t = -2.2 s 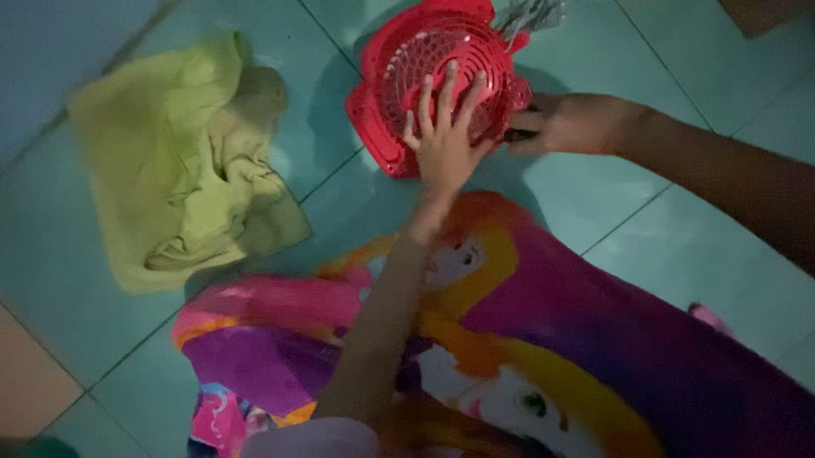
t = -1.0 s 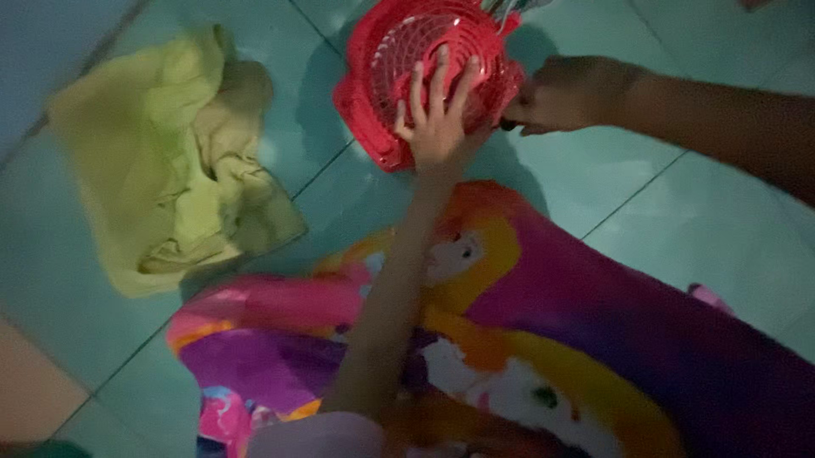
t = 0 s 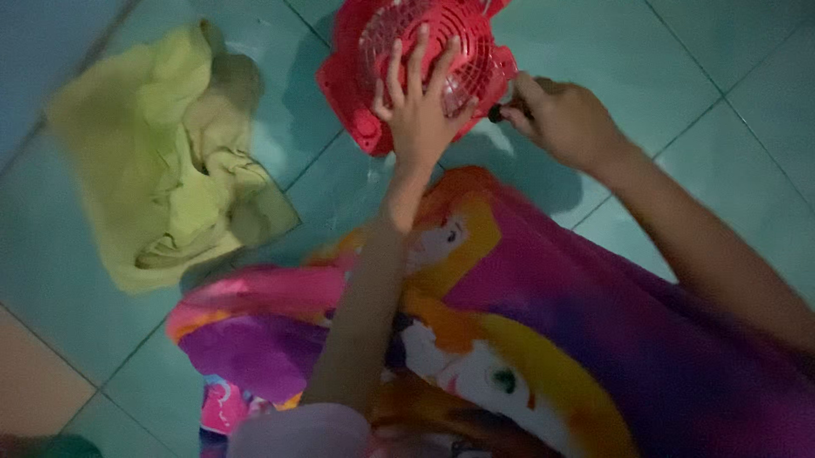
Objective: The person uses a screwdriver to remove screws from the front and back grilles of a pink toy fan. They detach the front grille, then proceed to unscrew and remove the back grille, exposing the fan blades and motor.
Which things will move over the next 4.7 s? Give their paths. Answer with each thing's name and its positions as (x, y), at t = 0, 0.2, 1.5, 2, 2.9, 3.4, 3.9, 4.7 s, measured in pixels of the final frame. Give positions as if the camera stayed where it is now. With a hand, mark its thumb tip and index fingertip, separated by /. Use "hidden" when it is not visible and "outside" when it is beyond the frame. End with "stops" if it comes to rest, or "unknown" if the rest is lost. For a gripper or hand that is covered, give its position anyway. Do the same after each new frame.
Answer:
black and orange screwdriver: (498, 113) (493, 115) (498, 110) (484, 110) (480, 110) (486, 112) (481, 104) (495, 116)
left hand: (477, 88)/(449, 40) (476, 95)/(450, 44) (467, 100)/(447, 48) stops
right hand: (502, 111)/(508, 85) (515, 120)/(499, 110) (504, 106)/(511, 87) (497, 128)/(501, 95) (479, 111)/(509, 106) (486, 115)/(491, 87) (495, 124)/(485, 108) (500, 125)/(519, 98)

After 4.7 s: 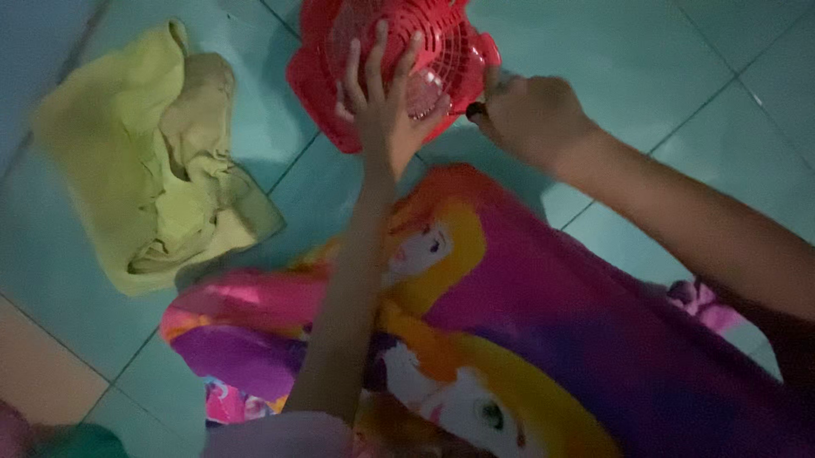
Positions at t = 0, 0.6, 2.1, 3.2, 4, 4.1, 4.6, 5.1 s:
black and orange screwdriver: (476, 112) (545, 116) (470, 96) (467, 102) (480, 93) (478, 92) stops
left hand: (445, 97)/(412, 46) (448, 98)/(418, 48) (460, 97)/(421, 38) (442, 99)/(437, 56) (485, 101)/(468, 93) (496, 105)/(472, 78) (477, 111)/(471, 84) (479, 103)/(461, 90)
right hand: (481, 122)/(502, 90) (572, 118)/(580, 112) (464, 91)/(501, 75) (477, 109)/(472, 87) (473, 89)/(514, 92) (481, 98)/(504, 90) (521, 102)/(473, 110) (468, 90)/(494, 75)

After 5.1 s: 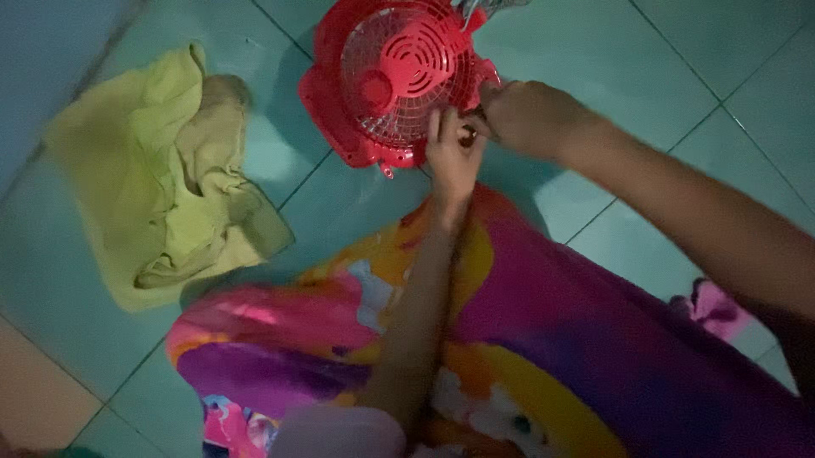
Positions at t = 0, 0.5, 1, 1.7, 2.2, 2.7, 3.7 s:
pink toy fan: (399, 79) (395, 75) (387, 74) (394, 72) (389, 74) (384, 70) (392, 78)
black and orange screwdriver: (478, 120) (459, 117) (464, 119) (471, 124) (455, 126) (459, 118) (468, 137)
left hand: (481, 131)/(464, 118) (469, 129)/(458, 99) (478, 128)/(458, 107) (480, 128)/(462, 109) (467, 125)/(459, 107) (481, 130)/(472, 100) (426, 83)/(410, 50)
right hand: (474, 120)/(498, 107) (495, 124)/(447, 118) (476, 122)/(495, 113) (472, 109)/(507, 105) (463, 138)/(459, 111) (460, 118)/(478, 92) (490, 149)/(477, 127)

